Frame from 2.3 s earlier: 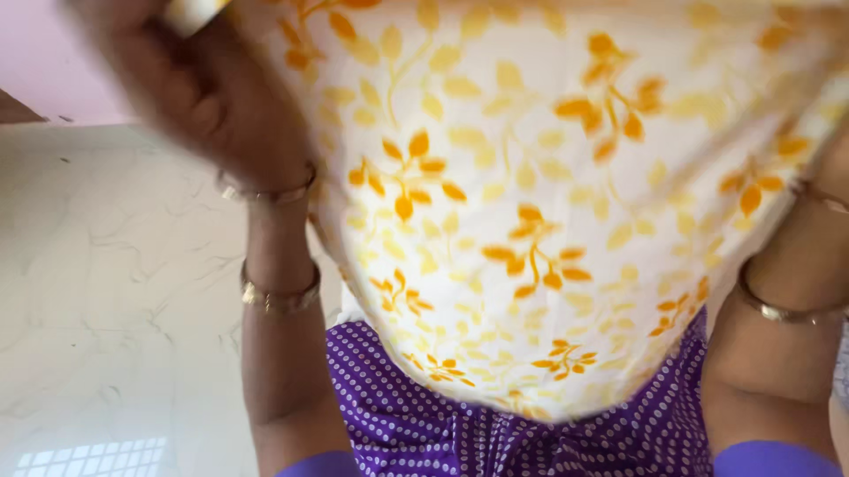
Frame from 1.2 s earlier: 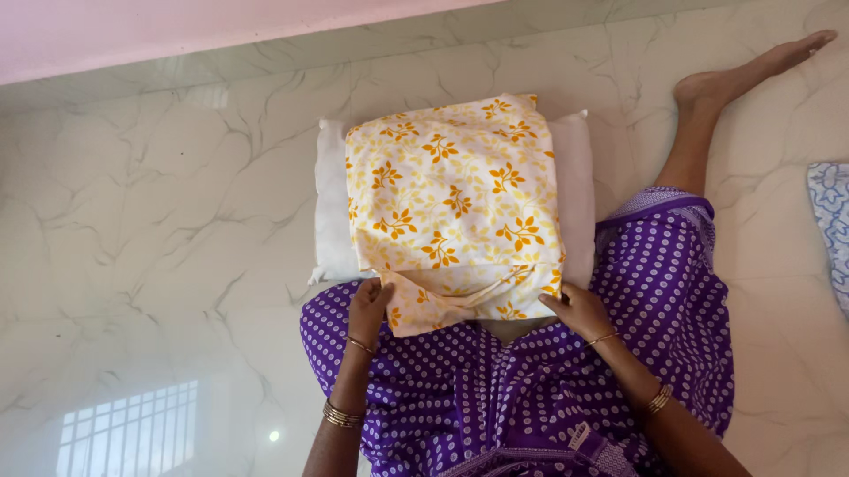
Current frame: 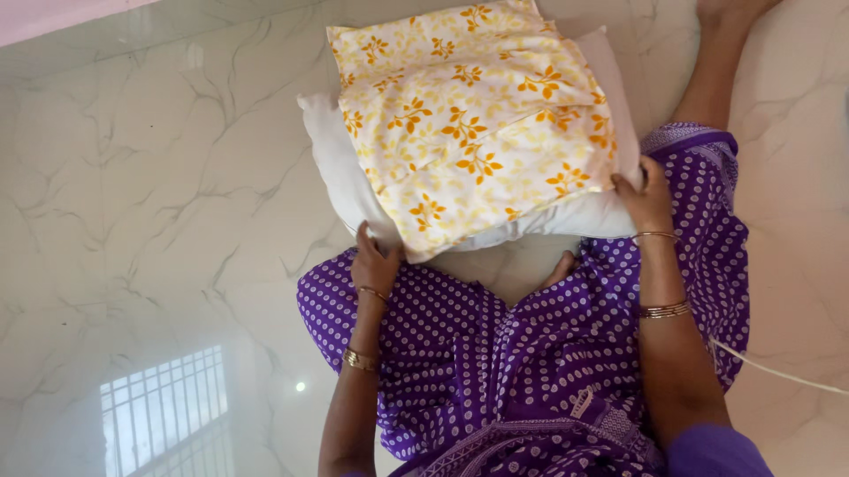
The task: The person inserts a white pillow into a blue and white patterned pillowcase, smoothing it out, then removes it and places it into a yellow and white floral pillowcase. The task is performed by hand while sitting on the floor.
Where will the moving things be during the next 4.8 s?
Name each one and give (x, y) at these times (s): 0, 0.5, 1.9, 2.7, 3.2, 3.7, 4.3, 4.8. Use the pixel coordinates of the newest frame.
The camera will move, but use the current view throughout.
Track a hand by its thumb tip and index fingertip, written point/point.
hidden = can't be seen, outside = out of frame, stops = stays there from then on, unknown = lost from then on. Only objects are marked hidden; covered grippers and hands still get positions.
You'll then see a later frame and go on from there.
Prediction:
yellow and white floral pillowcase: (471, 126) (494, 130) (476, 153) (480, 164) (485, 161) (482, 159) (474, 160) (487, 163)
left hand: (387, 242)/(357, 224) (416, 213)/(389, 206) (362, 221)/(345, 216) (361, 211)/(361, 200) (385, 226)/(369, 221) (423, 221)/(415, 204) (413, 229)/(402, 213) (390, 223)/(392, 212)
right hand: (613, 178)/(632, 161) (614, 181)/(645, 159) (602, 148)/(629, 115) (627, 158)/(626, 148) (622, 170)/(640, 156) (567, 193)/(584, 165) (601, 186)/(593, 159) (617, 186)/(613, 164)

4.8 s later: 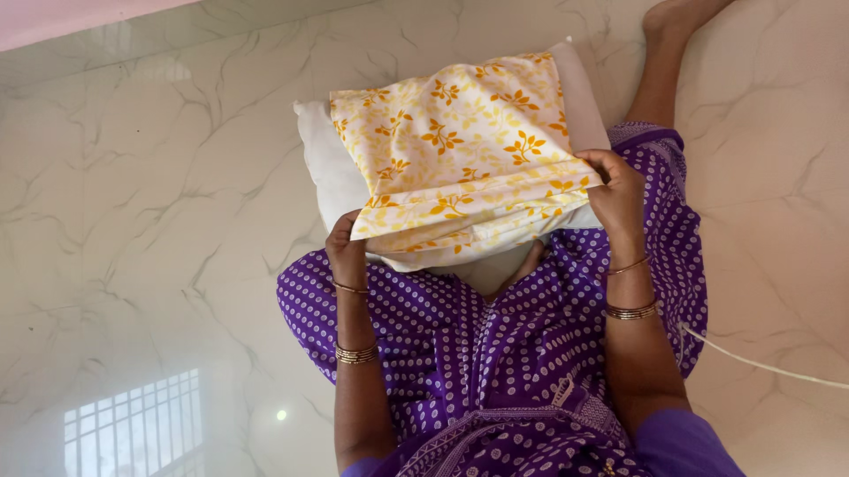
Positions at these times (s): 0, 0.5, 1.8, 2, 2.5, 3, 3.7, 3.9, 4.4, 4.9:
yellow and white floral pillowcase: (458, 159) (460, 162) (450, 85) (427, 75) (455, 122) (449, 135) (456, 135) (452, 128) (457, 127) (443, 126)
left hand: (367, 224)/(368, 213) (362, 239)/(371, 221) (307, 159)/(307, 156) (349, 182)/(347, 180) (366, 208)/(357, 200) (398, 206)/(381, 189) (362, 179)/(358, 178) (400, 200)/(395, 185) (382, 206)/(368, 184) (401, 216)/(381, 184)
right hand: (585, 175)/(580, 153) (598, 176)/(578, 161) (626, 67)/(618, 62) (561, 128)/(556, 116) (577, 155)/(576, 143) (550, 157)/(552, 146) (574, 132)/(575, 129) (556, 159)/(547, 143) (516, 171)/(523, 142) (560, 164)/(570, 133)

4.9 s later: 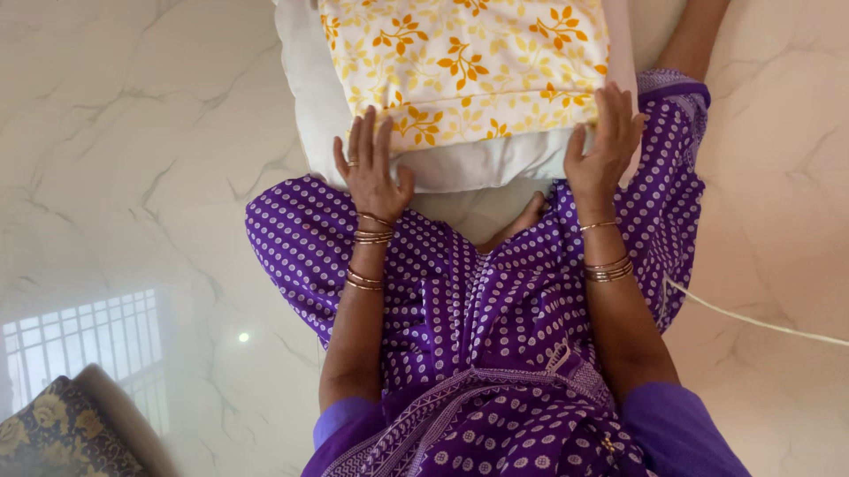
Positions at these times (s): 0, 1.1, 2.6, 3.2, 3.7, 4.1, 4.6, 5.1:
yellow and white floral pillowcase: (464, 64) (435, 36) (265, 22) (274, 44) (266, 21) (263, 28) (248, 40) (258, 30)
white pillow: (460, 86) (460, 86) (521, 39) (489, 35) (476, 113) (479, 114) (472, 47) (508, 48)
left hand: (401, 162)/(384, 123) (342, 88)/(342, 83) (277, 114)/(275, 111) (279, 115)/(280, 110) (272, 111)/(265, 109) (271, 110)/(260, 104) (324, 113)/(308, 102) (348, 120)/(336, 105)
right hand: (585, 128)/(604, 94) (546, 47)/(539, 31) (438, 35)/(428, 13) (521, 16)/outside (466, 148)/(447, 129) (453, 155)/(440, 139) (357, 53)/(349, 37) (358, 107)/(339, 70)

